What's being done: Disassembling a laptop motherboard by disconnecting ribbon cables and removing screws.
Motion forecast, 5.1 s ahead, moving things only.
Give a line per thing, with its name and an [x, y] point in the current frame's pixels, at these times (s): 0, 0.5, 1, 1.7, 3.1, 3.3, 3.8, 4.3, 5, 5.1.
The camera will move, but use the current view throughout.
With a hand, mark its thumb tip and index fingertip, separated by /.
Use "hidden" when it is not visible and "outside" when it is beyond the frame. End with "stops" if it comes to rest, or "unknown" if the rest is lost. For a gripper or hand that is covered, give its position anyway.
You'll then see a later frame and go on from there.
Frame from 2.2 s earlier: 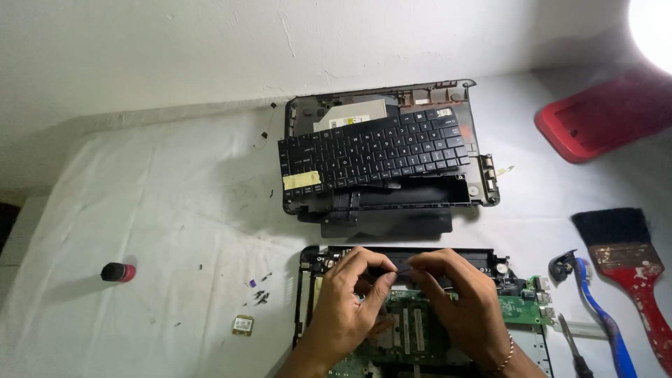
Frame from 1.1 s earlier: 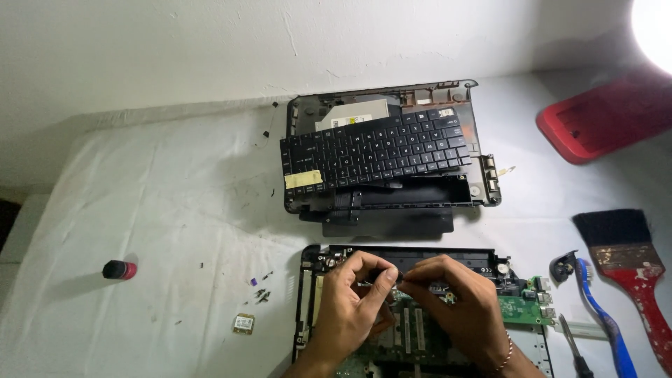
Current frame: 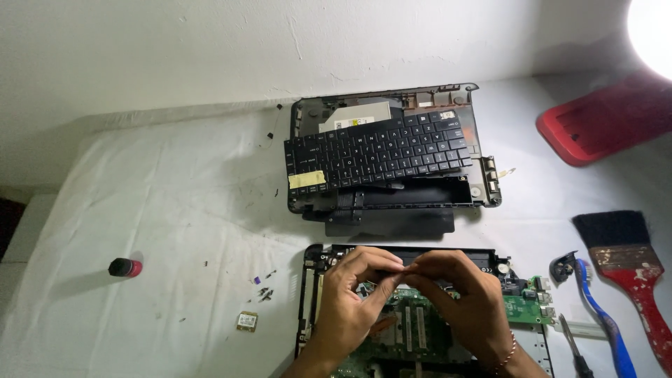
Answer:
small black coin-cell battery with wire lead: [382, 273] [383, 269] [379, 268] [344, 348] [350, 345] [351, 343] [359, 347] [345, 341] [355, 353] [354, 352]
left hand: [400, 277]/[402, 269] [400, 280]/[396, 255] [387, 279]/[391, 255] [354, 351]/[357, 337] [358, 348]/[362, 338] [358, 342]/[364, 336] [370, 356]/[370, 335] [351, 340]/[359, 332] [362, 363]/[363, 343] [359, 361]/[363, 346]
right hand: [408, 283]/[415, 266] [409, 283]/[418, 263] [408, 286]/[417, 262] [434, 262]/[428, 251] [377, 339]/[369, 335] [378, 342]/[380, 351] [383, 330]/[381, 347] [383, 327]/[386, 343] [378, 336]/[373, 346] [377, 338]/[374, 351]

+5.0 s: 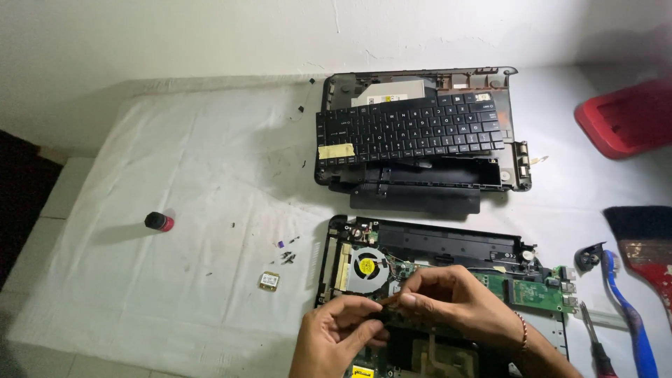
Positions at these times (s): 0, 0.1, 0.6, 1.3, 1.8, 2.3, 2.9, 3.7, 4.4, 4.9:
small black coin-cell battery with wire lead: [375, 316] [374, 316] [366, 322] [367, 314] [363, 309] [366, 308] [369, 307] [369, 308] [372, 312] [366, 308]
left hand: [381, 325]/[383, 309] [378, 324]/[382, 311] [371, 322]/[380, 317] [366, 312]/[371, 307] [362, 310]/[364, 303] [365, 310]/[367, 304] [368, 308]/[371, 302] [369, 308]/[371, 303] [393, 311]/[378, 307] [381, 308]/[385, 302]
right hand: [401, 299]/[394, 310] [400, 301]/[395, 314] [396, 314]/[399, 325] [396, 314]/[393, 319] [397, 304]/[390, 298] [397, 301]/[397, 299] [399, 297]/[399, 304] [396, 296]/[398, 308] [400, 293]/[404, 309] [396, 298]/[401, 309]

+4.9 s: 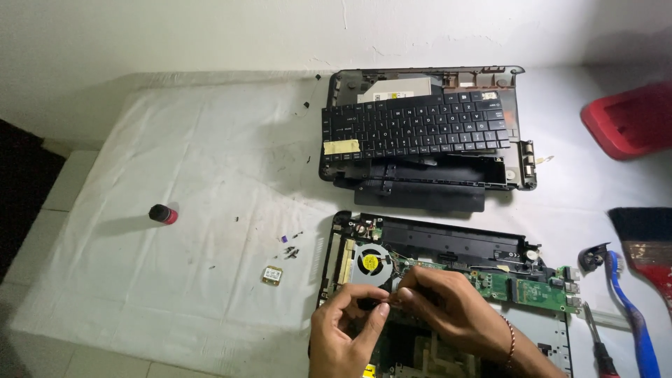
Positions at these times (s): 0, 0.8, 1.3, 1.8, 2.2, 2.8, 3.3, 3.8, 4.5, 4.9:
left hand: [384, 304]/[388, 298] [393, 314]/[392, 321] [389, 318]/[389, 309] [385, 321]/[394, 314] [386, 325]/[398, 317] [382, 324]/[395, 318] [393, 321]/[390, 321] [411, 332]/[404, 331] [406, 325]/[406, 322] [403, 322]/[401, 319]
right hand: [399, 293]/[404, 305] [415, 274]/[410, 291] [424, 267]/[419, 282] [423, 268]/[419, 279] [423, 266]/[420, 278] [428, 265]/[426, 275] [451, 370]/[455, 338] [421, 355]/[428, 323] [416, 331]/[418, 318] [434, 343]/[436, 317]

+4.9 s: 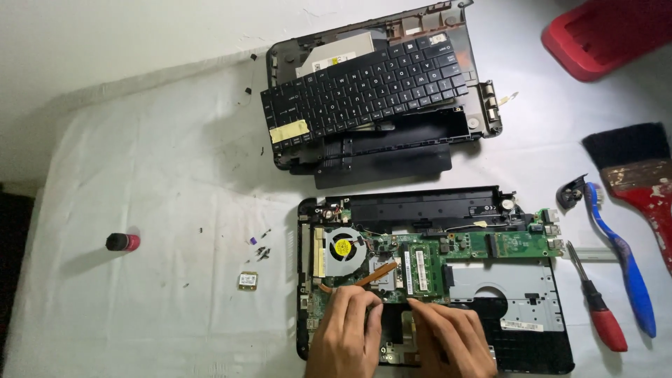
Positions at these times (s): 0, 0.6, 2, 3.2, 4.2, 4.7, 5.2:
left hand: [379, 308]/[376, 305] [378, 306]/[379, 302] [377, 305]/[380, 296] [379, 302]/[379, 304] [370, 312]/[364, 303] [357, 306]/[355, 294] [351, 297]/[342, 284]
right hand: [412, 323]/[410, 297] [403, 314]/[401, 305] [399, 322]/[396, 301] [394, 325]/[390, 315] [406, 318]/[392, 299] [399, 320]/[392, 299] [398, 319]/[392, 302]

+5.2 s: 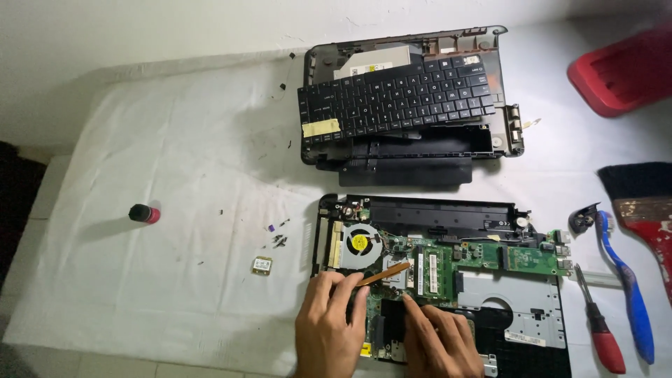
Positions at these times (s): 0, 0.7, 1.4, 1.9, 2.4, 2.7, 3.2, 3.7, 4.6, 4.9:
left hand: [366, 289]/[359, 275] [366, 286]/[365, 282] [360, 292]/[345, 263] [348, 299]/[328, 267] [335, 317]/[299, 287] [298, 318]/[290, 286] [308, 320]/[289, 289] [350, 312]/[327, 289] [367, 339]/[308, 297] [364, 342]/[309, 304]
right hand: [408, 315]/[405, 298] [411, 321]/[406, 300] [590, 332]/[619, 310] [557, 295]/[590, 265] [516, 289]/[509, 241] [521, 287]/[510, 234] [530, 275]/[521, 234] [528, 273]/[515, 237] [507, 272]/[492, 226] [508, 273]/[491, 224]

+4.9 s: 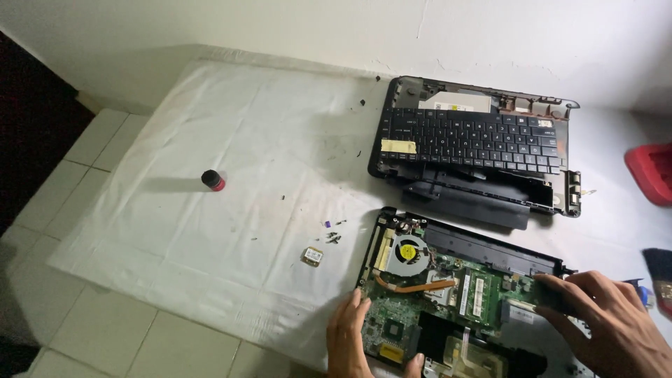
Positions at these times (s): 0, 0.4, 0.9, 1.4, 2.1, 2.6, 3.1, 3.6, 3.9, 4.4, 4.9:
left hand: [418, 346]/[370, 299] [419, 356]/[371, 305] [412, 346]/[350, 296] [411, 343]/[345, 293] [405, 343]/[360, 294] [419, 337]/[364, 287] [416, 333]/[372, 287] [466, 359]/[454, 335] [475, 336]/[462, 328] [462, 328]/[453, 333] [454, 331]/[439, 330]
right hand: [547, 320]/[540, 270] [542, 312]/[534, 271] [546, 309]/[527, 266] [536, 310]/[521, 266] [524, 306]/[516, 265] [516, 298]/[507, 265] [546, 360]/[552, 335] [574, 374]/[575, 367] [569, 374]/[572, 373] [546, 375]/[551, 373] outside

